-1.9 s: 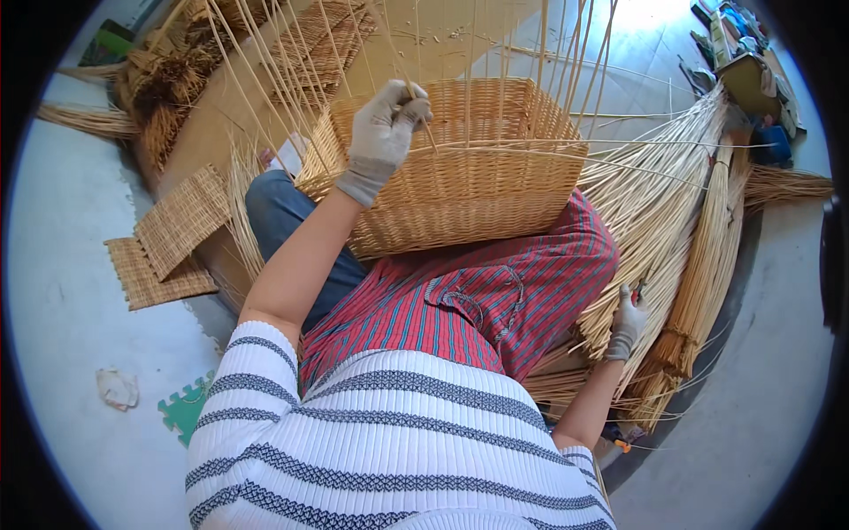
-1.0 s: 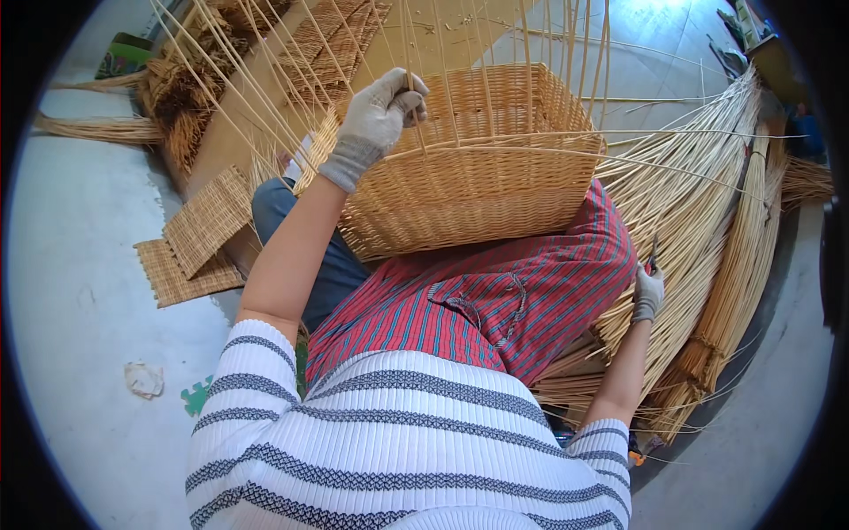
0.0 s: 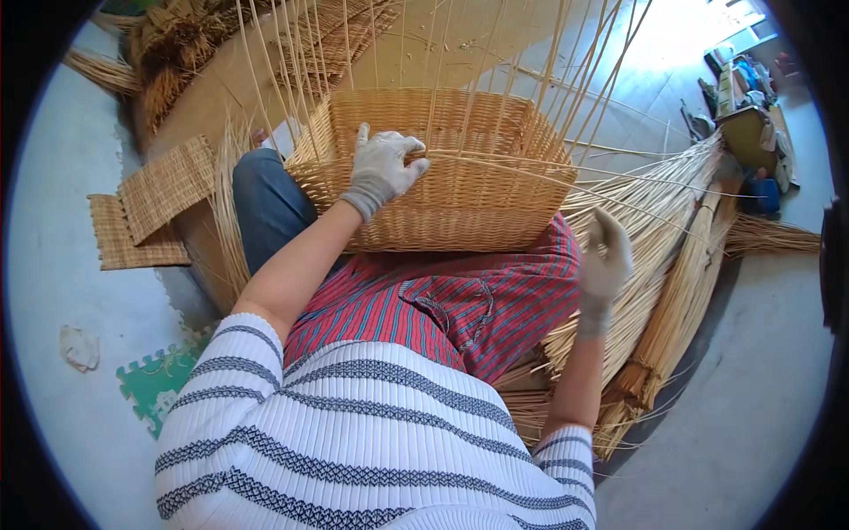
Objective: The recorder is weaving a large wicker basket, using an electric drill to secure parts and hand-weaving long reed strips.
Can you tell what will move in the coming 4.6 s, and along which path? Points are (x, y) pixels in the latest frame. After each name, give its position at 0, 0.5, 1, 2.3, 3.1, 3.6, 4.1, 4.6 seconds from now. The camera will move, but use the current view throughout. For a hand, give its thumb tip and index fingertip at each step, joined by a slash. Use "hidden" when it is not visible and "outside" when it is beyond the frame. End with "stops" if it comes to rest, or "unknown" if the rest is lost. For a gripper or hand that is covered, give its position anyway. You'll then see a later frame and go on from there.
rectangular wicker basket: (438, 170) (417, 164) (420, 163) (419, 162) (437, 168) (443, 155) (450, 155) (449, 161)
left hand: (428, 162)/(421, 149) (430, 159)/(427, 157) (424, 172)/(429, 155) (433, 155)/(432, 146) (445, 166)/(444, 156) (472, 175)/(487, 160) (459, 168)/(497, 147) (470, 109)/(468, 112)
right hand: (591, 229)/(596, 216) (437, 132)/(438, 133) (462, 160)/(464, 168) (417, 30)/(416, 19) (529, 164)/(540, 160) (496, 190)/(509, 171) (558, 103)/(573, 79) (525, 168)/(525, 172)

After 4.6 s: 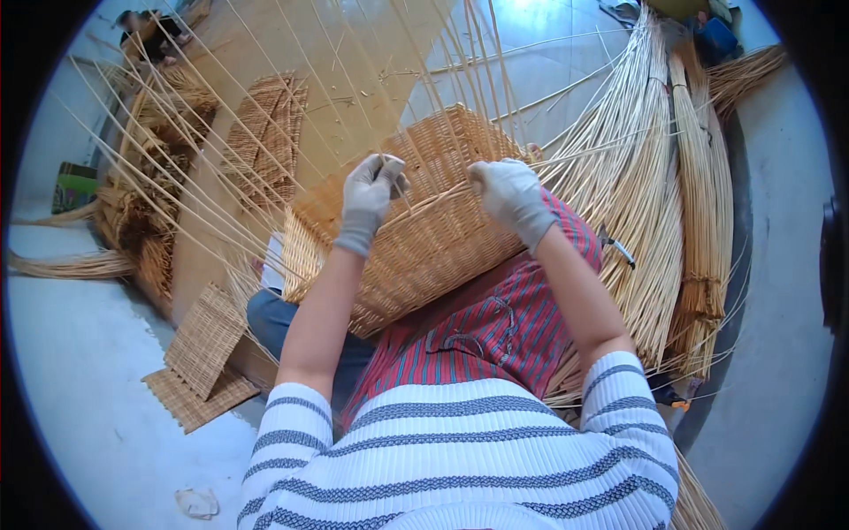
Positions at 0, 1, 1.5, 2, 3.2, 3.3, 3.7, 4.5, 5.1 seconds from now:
rectangular wicker basket: (409, 219) (397, 218) (386, 218) (424, 207) (339, 178) (338, 202) (326, 203) (248, 337) (266, 287)
left hand: (397, 163)/(398, 165) (353, 224)/(360, 220) (386, 287)/(391, 283) (432, 291)/(450, 269) (152, 297)/(120, 282) (199, 229)/(200, 199) (394, 233)/(419, 221) (330, 306)/(339, 281) (358, 281)/(363, 275)
right hand: (479, 181)/(482, 183) (434, 169)/(444, 162) (402, 136)/(416, 127) (366, 88)/(421, 39) (441, 223)/(451, 205) (415, 236)/(427, 210) (383, 294)/(384, 271) (323, 307)/(308, 294) (499, 179)/(540, 191)

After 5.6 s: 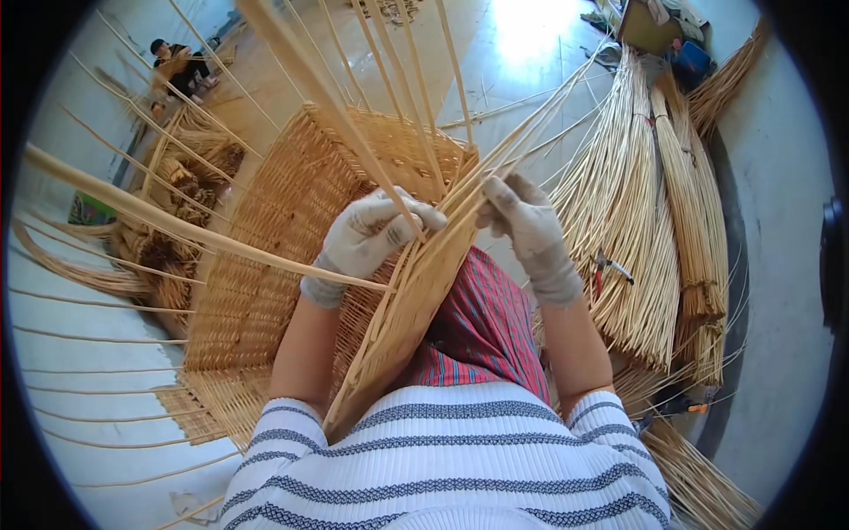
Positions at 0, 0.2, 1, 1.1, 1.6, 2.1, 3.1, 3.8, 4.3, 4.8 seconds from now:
rectangular wicker basket: (332, 265) (326, 262) (322, 267) (318, 268) (307, 271) (318, 265) (329, 257) stops
left hand: (416, 230)/(432, 224) (426, 235)/(437, 223) (362, 214)/(426, 209) (402, 231)/(438, 215) (422, 173)/(443, 186) (378, 159)/(420, 155) (455, 165)/(459, 177) (455, 180)/(467, 165) (453, 186)/(452, 165) (462, 181)/(466, 160)
right hand: (494, 181)/(487, 196) (471, 154)/(475, 116) (448, 165)/(432, 147) (469, 157)/(454, 123) (355, 271)/(408, 139) (359, 239)/(383, 97) (532, 119)/(553, 124) (482, 129)/(487, 93) (369, 309)/(418, 254) (461, 141)/(462, 112)

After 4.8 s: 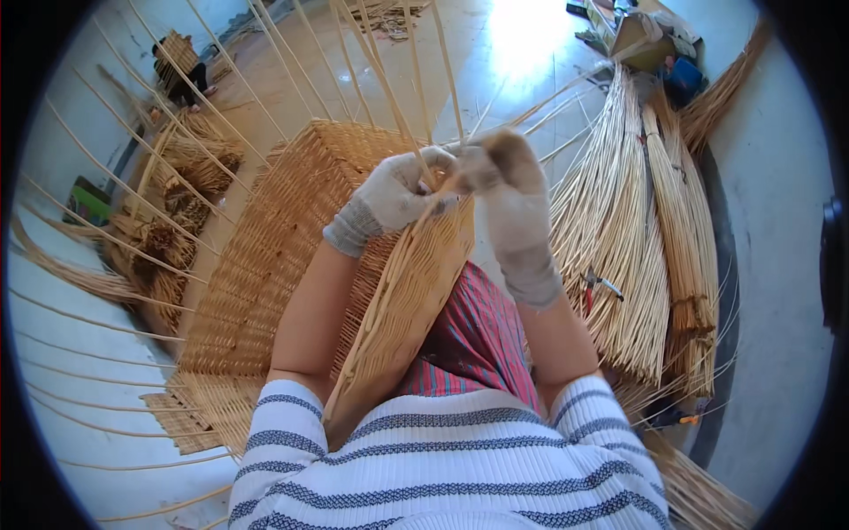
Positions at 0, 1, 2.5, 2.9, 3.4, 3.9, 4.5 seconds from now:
rectangular wicker basket: (325, 276) (334, 279) (346, 236) (337, 238) (327, 239) stops
left hand: (456, 201)/(461, 180) (450, 189)/(457, 158) (442, 265)/(456, 232) (436, 293)/(458, 234) (455, 265)/(456, 230) (460, 247)/(456, 235) (460, 250)/(452, 238)
right hand: (458, 165)/(460, 137) (475, 133)/(461, 137) (498, 246)/(485, 239) (512, 265)/(493, 275) (538, 253)/(534, 230) (518, 264)/(526, 226) (465, 193)/(476, 204)

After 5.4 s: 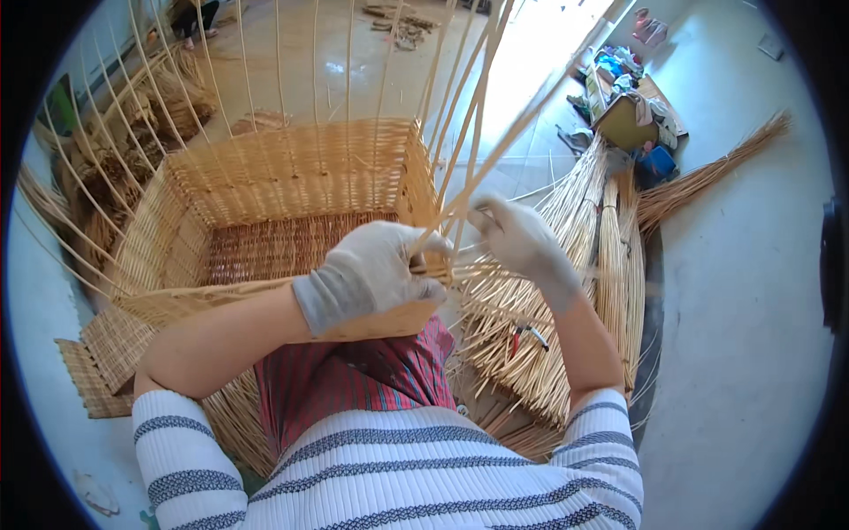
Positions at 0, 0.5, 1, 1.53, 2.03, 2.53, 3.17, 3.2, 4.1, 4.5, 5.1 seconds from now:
rectangular wicker basket: (285, 232) (280, 241) (282, 241) (295, 229) (339, 224) (334, 249) (352, 264) (353, 265) (331, 261) (334, 273) (323, 271)
left hand: (437, 297)/(443, 259) (401, 309)/(440, 259) (400, 305)/(431, 276) (395, 307)/(442, 264) (391, 311)/(433, 269) (367, 358)/(400, 325) (370, 367)/(403, 347) (371, 367)/(401, 346) (403, 357)/(419, 334) (422, 347)/(413, 328) (432, 360)/(416, 343)
right hand: (470, 231)/(474, 235) (590, 231)/(447, 173) (531, 239)/(532, 233) (527, 237)/(528, 235) (495, 214)/(488, 188) (434, 245)/(415, 239) (458, 235)/(453, 234) (465, 244)/(464, 247) (417, 178)/(418, 166) (469, 281)/(477, 256) (472, 297)/(474, 304)

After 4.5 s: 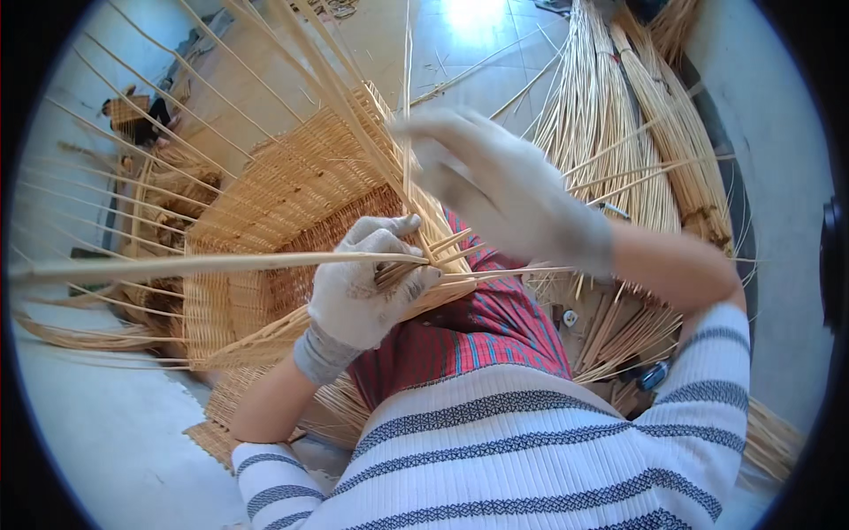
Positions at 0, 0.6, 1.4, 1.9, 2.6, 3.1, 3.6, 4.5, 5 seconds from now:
rectangular wicker basket: (312, 245) (305, 248) (316, 228) (323, 232) (304, 252) (295, 258) (309, 260) (327, 256) (317, 264)
left hand: (433, 272)/(415, 258) (453, 282)/(426, 271) (461, 299)/(438, 231) (455, 306)/(419, 270) (405, 253)/(399, 262) (416, 251)/(401, 241) (422, 242)/(426, 212) (423, 276)/(409, 213) (413, 241)/(412, 194)
right hand: (442, 184)/(441, 155) (447, 198)/(466, 204) (373, 70)/(320, 23) (415, 209)/(417, 164) (413, 283)/(444, 287) (357, 139)/(323, 114) (432, 148)/(454, 143) (452, 262)/(461, 247) (373, 158)/(353, 146)

